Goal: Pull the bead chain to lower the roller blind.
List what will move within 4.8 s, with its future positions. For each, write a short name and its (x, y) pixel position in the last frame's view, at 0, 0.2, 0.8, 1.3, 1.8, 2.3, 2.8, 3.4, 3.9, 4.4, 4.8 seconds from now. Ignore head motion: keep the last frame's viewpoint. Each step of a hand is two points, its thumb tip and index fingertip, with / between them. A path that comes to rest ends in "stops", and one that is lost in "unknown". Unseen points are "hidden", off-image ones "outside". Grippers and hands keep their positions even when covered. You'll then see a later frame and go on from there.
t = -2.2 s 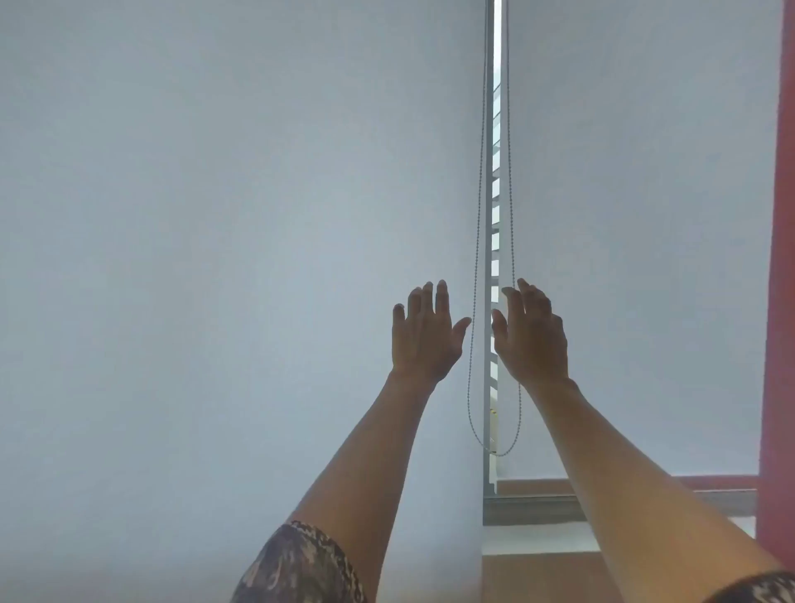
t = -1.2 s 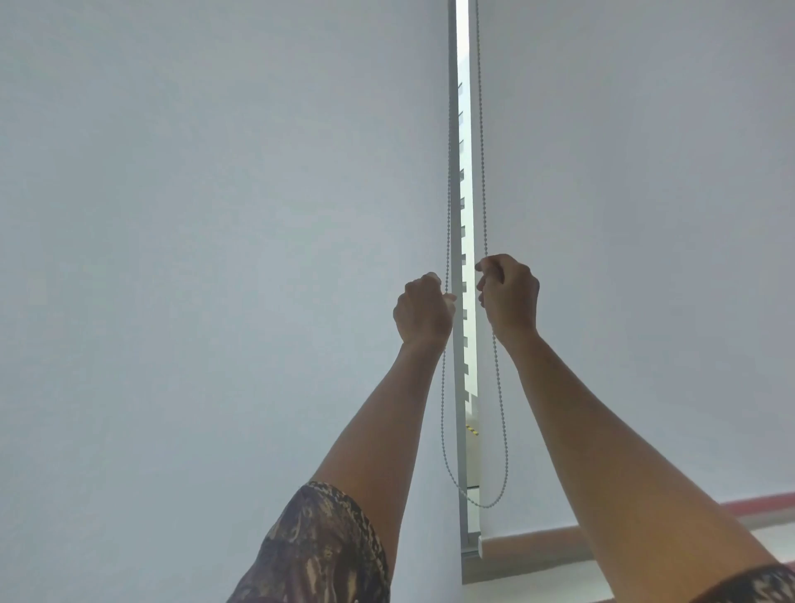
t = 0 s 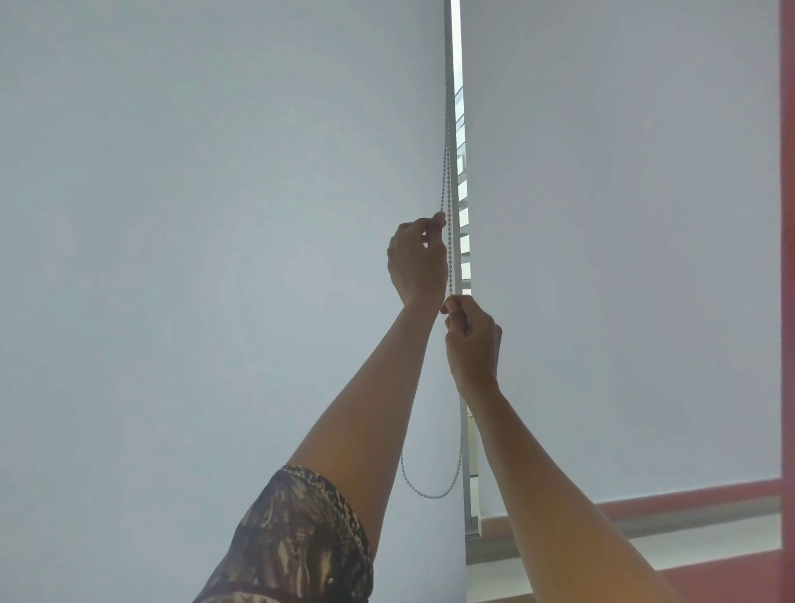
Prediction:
bead chain loop: (450, 261) (450, 270) (447, 276) (442, 286) (436, 244) (449, 258) (454, 274) (446, 274) (441, 274) (434, 299) (429, 293)
white roller blind: (226, 298) (224, 299) (213, 310) (223, 295) (223, 288) (220, 298) (234, 301) (256, 306) (257, 302) (246, 338) (214, 343)
left hand: (437, 216)/(446, 233) (442, 218)/(455, 227) (447, 209)/(452, 213) (436, 238)/(456, 232) (423, 280)/(444, 274) (438, 328)/(454, 335) (446, 357)/(460, 357) (447, 212)/(453, 218) (442, 204)/(451, 211) (431, 216)/(451, 211) (417, 283)/(438, 267)
right hand: (461, 317)/(443, 318) (462, 320)/(443, 321) (458, 348)/(441, 354) (446, 394)/(435, 405) (461, 304)/(448, 304) (443, 160)/(433, 169) (452, 221)/(436, 226) (447, 316)/(434, 325) (444, 344)/(431, 353) (434, 386)/(422, 398) (423, 381)/(406, 381)

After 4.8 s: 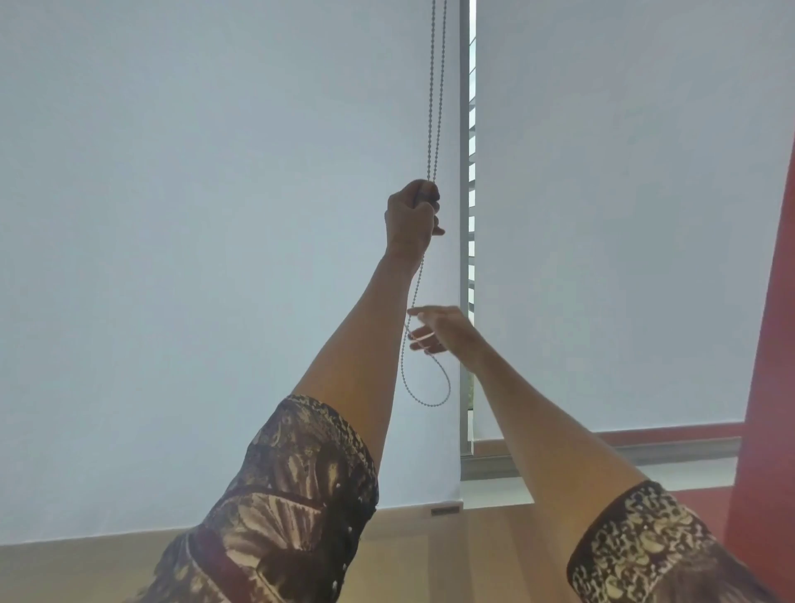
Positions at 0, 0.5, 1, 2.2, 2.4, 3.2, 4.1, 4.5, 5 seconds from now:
bead chain loop: (426, 230) (433, 217) (443, 248) (442, 233) (444, 228) (441, 245) (437, 219) (437, 198) (431, 206)
white roller blind: (226, 264) (215, 254) (210, 243) (241, 201) (240, 195) (229, 174) (237, 127) (233, 99) (214, 83)
left hand: (418, 222)/(437, 206) (424, 276)/(442, 271) (428, 313)/(443, 323) (441, 208)/(455, 218) (434, 257)/(448, 263) (435, 315)/(445, 329) (440, 140)/(451, 152) (426, 233)/(441, 237) (419, 286)/(431, 297)
right hand: (422, 316)/(407, 316) (435, 111)/(421, 129) (443, 183)/(427, 187) (436, 359)/(427, 374) (438, 368)/(424, 373) (440, 165)/(427, 173) (437, 310)/(427, 327) (429, 374)/(421, 391) (441, 218)/(424, 231)

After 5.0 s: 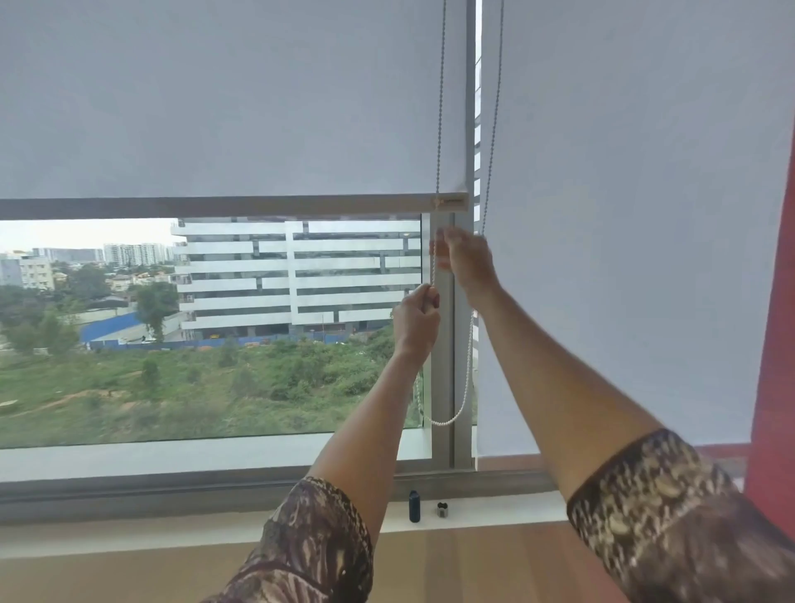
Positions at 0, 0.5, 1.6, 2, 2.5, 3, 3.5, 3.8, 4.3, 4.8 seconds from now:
bead chain loop: (437, 224) (442, 236) (439, 238) (437, 247) (445, 267) (433, 246) (446, 244) (449, 241) (447, 236) (441, 180)
white roller blind: (234, 107) (208, 102) (256, 64) (258, 51) hidden hidden hidden hidden hidden hidden
left hand: (425, 302)/(437, 312) (432, 315)/(442, 325) (403, 298)/(419, 291) (440, 191)/(447, 201) (439, 221)/(458, 211) (423, 292)/(435, 294) (438, 364)/(446, 376) (442, 401)/(447, 412) (439, 367)/(446, 361) (435, 106)/(447, 129)
right hand: (447, 235)/(431, 247) (446, 147)/(428, 152) (437, 306)/(428, 317) (436, 342)/(429, 357) (441, 392)/(436, 409) (447, 321)/(440, 333) (457, 161)/(446, 171) (451, 140)/(444, 147) (460, 166)/(441, 152) (441, 229)/(423, 216)

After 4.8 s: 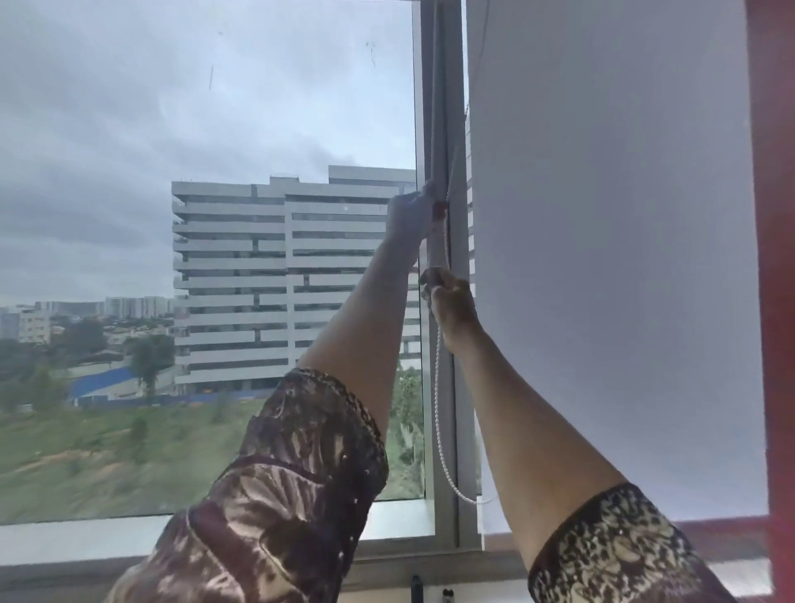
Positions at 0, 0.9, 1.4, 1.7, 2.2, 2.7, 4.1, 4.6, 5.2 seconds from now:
bead chain loop: (437, 255) (434, 218) (442, 273) (439, 279) (441, 261) (439, 213) (422, 324) (415, 347) (425, 372)
left hand: (430, 191)/(441, 210) (430, 273)/(447, 264) (432, 323)/(452, 312) (431, 361)/(447, 359) (431, 392)/(446, 397) (436, 339)/(439, 345) (423, 377)/(424, 376) (412, 443)/(415, 443) (414, 486)/(415, 486)
right hand: (439, 300)/(422, 288) (449, 262)/(435, 261) (447, 208)/(445, 215) unknown

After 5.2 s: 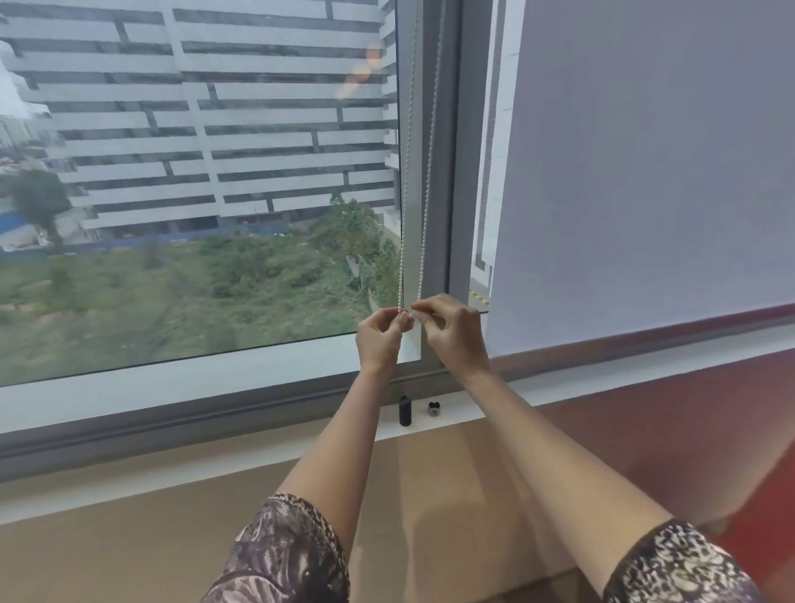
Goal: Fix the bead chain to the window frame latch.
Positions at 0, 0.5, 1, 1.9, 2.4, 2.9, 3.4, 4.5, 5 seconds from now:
bead chain loop: (420, 174) (405, 193) (405, 213) (416, 200) (422, 198) (421, 202) (423, 203) (426, 218) (426, 220)
small black and clear chain clip: (434, 408) (432, 406) (431, 404) (418, 321) (416, 300) (414, 321) (411, 324) (420, 314) (421, 315)
left hand: (406, 317)/(406, 317) (401, 309)/(399, 307) (403, 310)/(402, 307) (406, 320)/(406, 319) (415, 332)/(412, 331) (413, 334)/(414, 333) (405, 334)/(408, 327) (413, 419)/(400, 398) (420, 406)/(412, 399)
right hand: (419, 312)/(415, 306) (436, 383)/(426, 379) (440, 406)/(422, 401) (412, 328)/(416, 313) (410, 307)/(415, 291) (407, 331)/(408, 314) (406, 328)/(406, 316) (412, 323)/(417, 311) (413, 324)/(419, 315)

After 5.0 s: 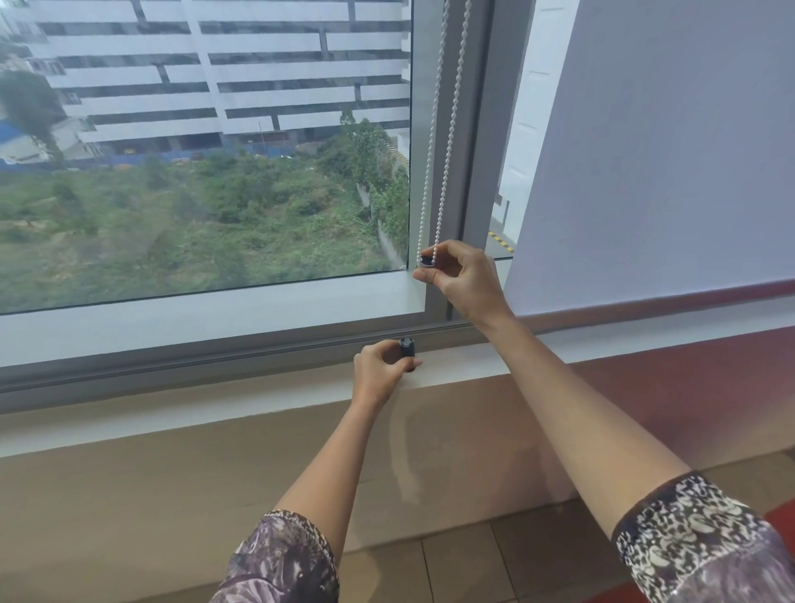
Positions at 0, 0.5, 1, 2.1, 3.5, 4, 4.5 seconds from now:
bead chain loop: (440, 137) (442, 129) (455, 116) (447, 118) (459, 120) (447, 118) (448, 120)
small black and clear chain clip: (426, 261) (427, 271) (435, 277) (426, 275) (439, 269) (430, 272) (429, 273)
black cylindrical chain holder: (407, 352) (413, 291) (423, 298) (406, 305) (425, 295) stops
left hand: (419, 362)/(411, 354) (428, 304)/(425, 291) (437, 310)/(428, 302) (433, 315)/(401, 311) (432, 306)/(439, 289) (431, 307)/(429, 288) (431, 311)/(429, 291)
right hand: (415, 272)/(424, 261) (416, 285)/(426, 273) (422, 289)/(434, 276) (412, 287)/(426, 276) (429, 284)/(434, 269) (430, 284)/(428, 270) (427, 287)/(427, 277)

